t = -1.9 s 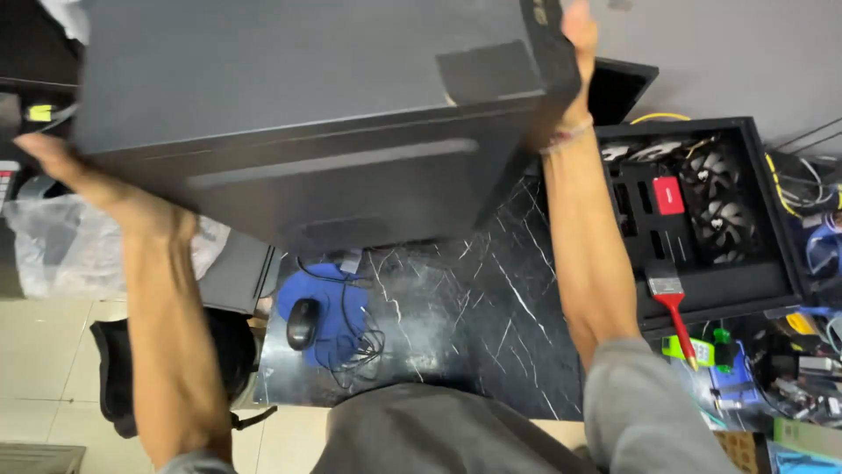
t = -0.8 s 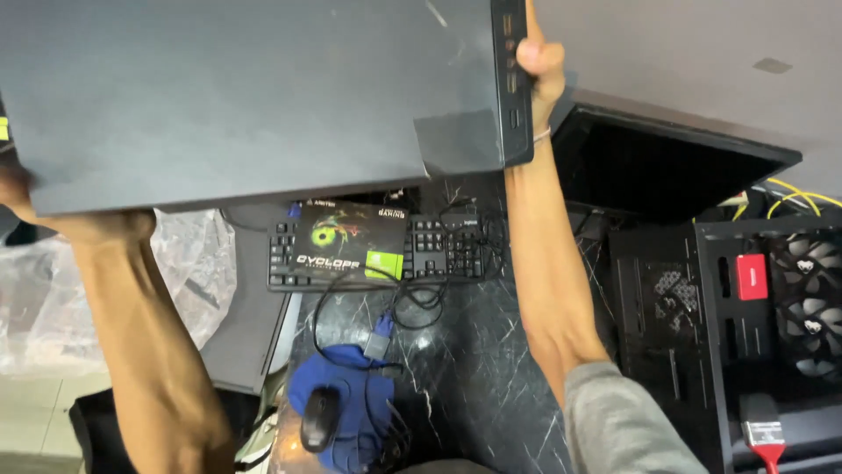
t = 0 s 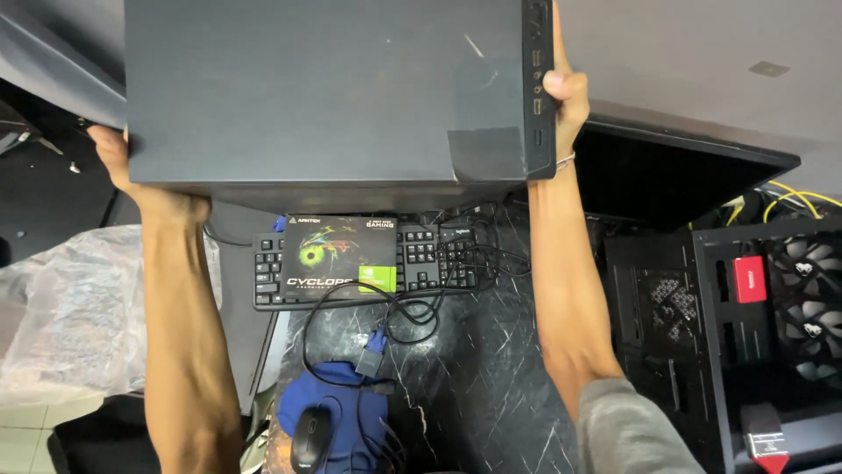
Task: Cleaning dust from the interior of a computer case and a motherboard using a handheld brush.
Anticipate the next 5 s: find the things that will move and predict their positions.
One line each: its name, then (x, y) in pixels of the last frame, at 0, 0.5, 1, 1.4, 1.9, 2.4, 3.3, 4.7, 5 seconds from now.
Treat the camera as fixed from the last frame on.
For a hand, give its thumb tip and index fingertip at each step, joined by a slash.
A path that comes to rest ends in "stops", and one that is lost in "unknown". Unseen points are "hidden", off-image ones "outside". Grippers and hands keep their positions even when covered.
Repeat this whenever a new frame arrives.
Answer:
closed dark gray computer tower: (339, 99) (366, 103) (367, 116) (367, 116) (363, 112) (362, 112) (371, 138) stops
black keyboard: (371, 263) (371, 263) (371, 263) (371, 263) (371, 266) (373, 266) (377, 273) (393, 256) (396, 253)
left hand: (93, 131)/(165, 81) (134, 78)/(203, 55) (184, 126)/(171, 91) (343, 175)/(244, 141) (421, 204)/(461, 175) (408, 196)/(464, 172) (376, 230)/(385, 201) (340, 306)/(293, 268) (343, 306)/(302, 266)
right hand: (543, 81)/outside (555, 52)/(540, 2) (574, 146)/(578, 122) (433, 250)/(440, 221) (434, 232)/(445, 232) (442, 272)/(447, 270) (450, 254)/(454, 250) (465, 268)/(485, 239) (468, 270)/(487, 245)

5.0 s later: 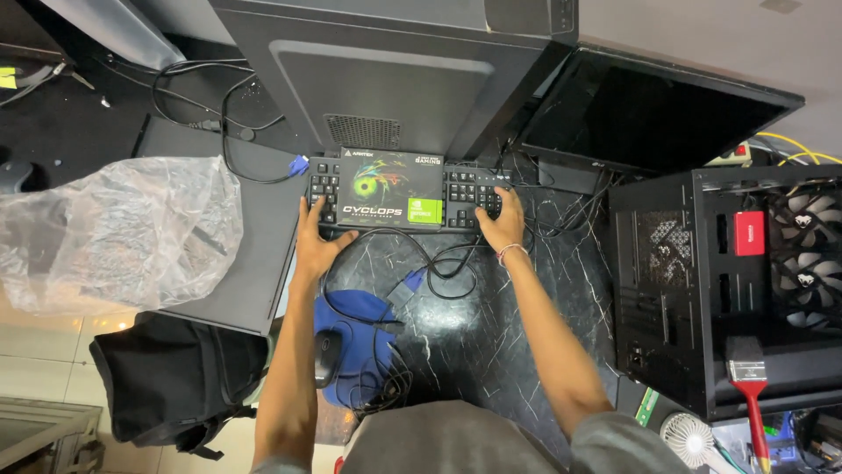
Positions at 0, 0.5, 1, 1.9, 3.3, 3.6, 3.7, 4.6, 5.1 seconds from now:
open black computer case with fans: (737, 290) (737, 290) (737, 290) (737, 290) (737, 290) (737, 290) (737, 290) (737, 290) (727, 275)
red-handled brush: (750, 390) (750, 390) (750, 390) (750, 390) (750, 390) (750, 390) (750, 390) (791, 353) outside
thin tangled black mouse cable: (376, 384) (376, 384) (376, 384) (377, 383) (350, 380) stops
left hand: (358, 234)/(321, 197) (365, 222)/(340, 201) (366, 230)/(341, 204) (377, 422)/(357, 397) (507, 449)/outside (613, 462)/(635, 468) outside (841, 397)/outside (743, 301)/(746, 247)
right hand: (476, 211)/(495, 189) (436, 223)/(440, 203) (443, 240)/(448, 223) (384, 387)/(388, 370) (538, 432)/(512, 409) outside/(655, 464) outside (833, 392)/(831, 386) outside

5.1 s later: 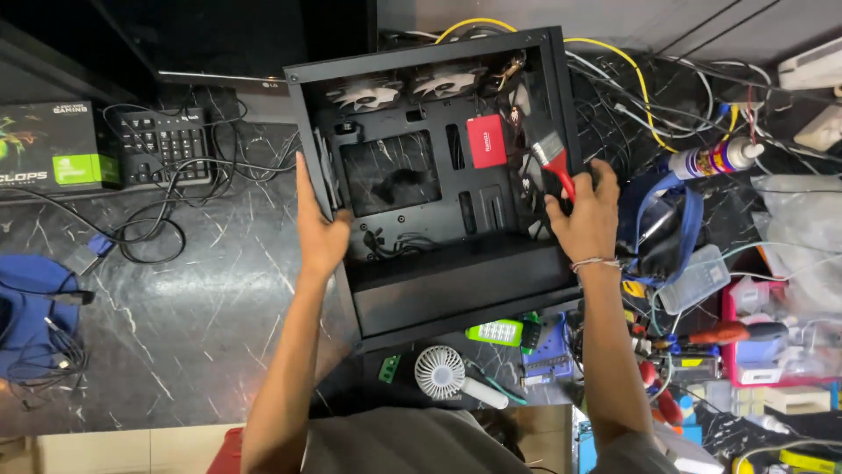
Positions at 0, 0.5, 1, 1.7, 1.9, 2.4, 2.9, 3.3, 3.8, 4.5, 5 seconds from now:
open black computer case with fans: (441, 191) (447, 203) (352, 263) (232, 374) (230, 387) (244, 346) (243, 322) stops
red-handled brush: (556, 165) (571, 168) (485, 230) (319, 351) (320, 354) (336, 314) (344, 292) (272, 300) (287, 280) (277, 243) (299, 272)
black power supply cable with connector: (400, 182) (400, 182) (400, 182) (400, 182) (400, 182) (400, 182) (400, 182) (256, 279) (286, 276) (304, 259) (316, 264)
left hand: (342, 216)/(296, 150) (328, 226)/(285, 149) (157, 359)/(69, 280) (5, 450)/outside outside (32, 410)/outside (40, 378)/outside (165, 340)/(167, 308) (233, 318)/(229, 300) (236, 310)/(241, 280) (235, 313)/(258, 289)
right hand: (549, 201)/(570, 199) (564, 198)/(575, 196) (472, 289)/(482, 289) (290, 423)/(297, 414) (298, 428)/(303, 418) (312, 383)/(321, 371) (314, 355)/(326, 343) (251, 342)/(258, 343) (279, 320)/(277, 297) (264, 312)/(273, 281) (280, 317)/(297, 282)

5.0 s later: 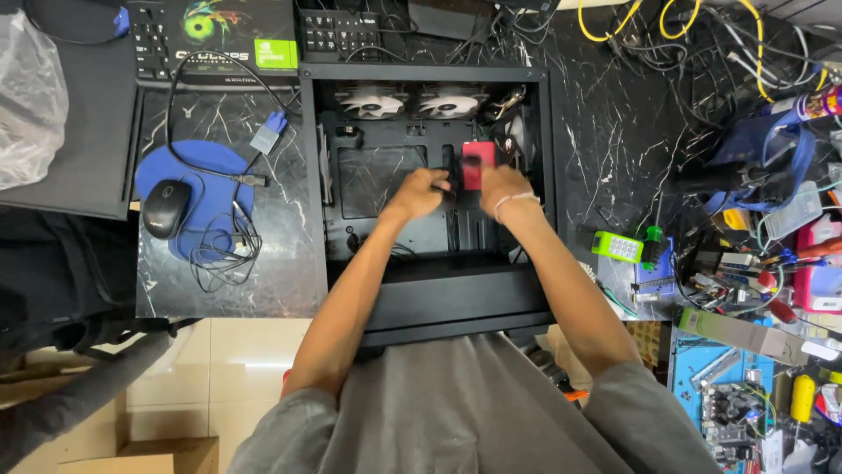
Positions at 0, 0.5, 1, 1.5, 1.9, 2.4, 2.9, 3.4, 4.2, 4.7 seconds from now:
red-handled brush: (482, 166) (460, 174) (468, 178) (470, 175) (445, 196) (451, 193) (468, 186) (487, 153) (478, 117) (511, 170)
black power supply cable with connector: (442, 183) (421, 173) (417, 171) (420, 158) (415, 161) (417, 162) (431, 174) (441, 171) (434, 166) (436, 166)
left hand: (435, 195)/(450, 177) (415, 165)/(424, 168) (413, 162)/(412, 161) (404, 158)/(411, 146) (405, 159)/(410, 145) (411, 165)/(416, 153) (431, 184)/(421, 167) (447, 175)/(440, 167) (446, 166)/(442, 161) (448, 168)/(448, 160)
right hand: (486, 197)/(495, 169) (483, 188)/(479, 178) (488, 195)/(483, 189) (487, 192)/(486, 184) (463, 216)/(460, 210) (474, 212)/(468, 206) (484, 207)/(484, 193) (484, 186)/(497, 170) (496, 110)/(493, 118) (499, 137)/(513, 143)

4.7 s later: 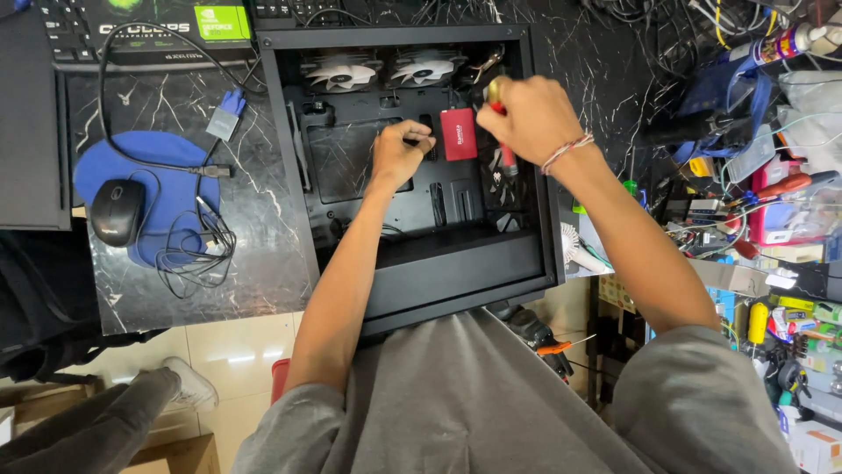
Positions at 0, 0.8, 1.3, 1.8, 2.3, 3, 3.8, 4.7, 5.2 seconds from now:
red-handled brush: (504, 138) (475, 176) (464, 179) (484, 199) (433, 187) (362, 209) (384, 189) (376, 187) (329, 164)
black power supply cable with connector: (420, 140) (420, 144) (422, 145) (423, 144) (403, 140) (375, 157) stops
left hand: (433, 141)/(432, 133) (432, 145)/(432, 135) (432, 147)/(434, 137) (435, 148)/(436, 138) (392, 129)/(399, 124) (334, 194)/(347, 172) (307, 199)/(318, 176) (356, 211)/(342, 200) (349, 216)/(329, 202)
right hand: (489, 104)/(504, 108) (448, 155)/(465, 154) (447, 195)/(452, 187) (458, 179)/(480, 185) (449, 175)/(444, 177) (371, 205)/(362, 203) (386, 183)/(381, 184) (395, 173)/(387, 172) (354, 155)/(345, 151)

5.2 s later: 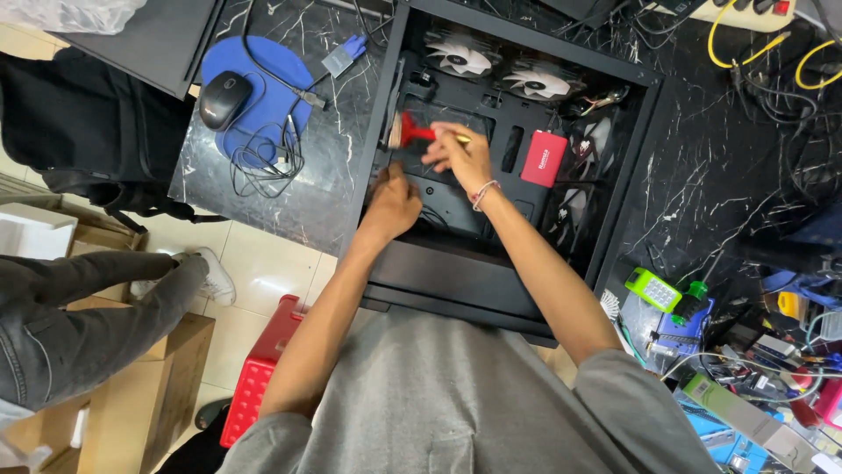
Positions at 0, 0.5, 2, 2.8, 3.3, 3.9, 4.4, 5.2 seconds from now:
red-handled brush: (413, 130) (428, 146) (458, 85) (469, 62) (608, 133) (566, 109) (552, 97) (596, 139)
black power supply cable with connector: (458, 142) (458, 142) (458, 142) (447, 149) (474, 150) (461, 138) stops
left hand: (410, 185)/(397, 166) (413, 185)/(409, 176) (427, 185)/(410, 163) (449, 177)/(439, 155) (483, 163)/(482, 143) (462, 149)/(460, 128) (468, 150)/(469, 127) (534, 172)/(548, 150)
right hand: (439, 132)/(433, 125) (475, 130)/(460, 127) (498, 115)/(488, 102) (511, 108)/(504, 88) (606, 174)/(606, 158) (556, 154)/(558, 137) (557, 152)/(559, 132) (546, 156)/(561, 162)

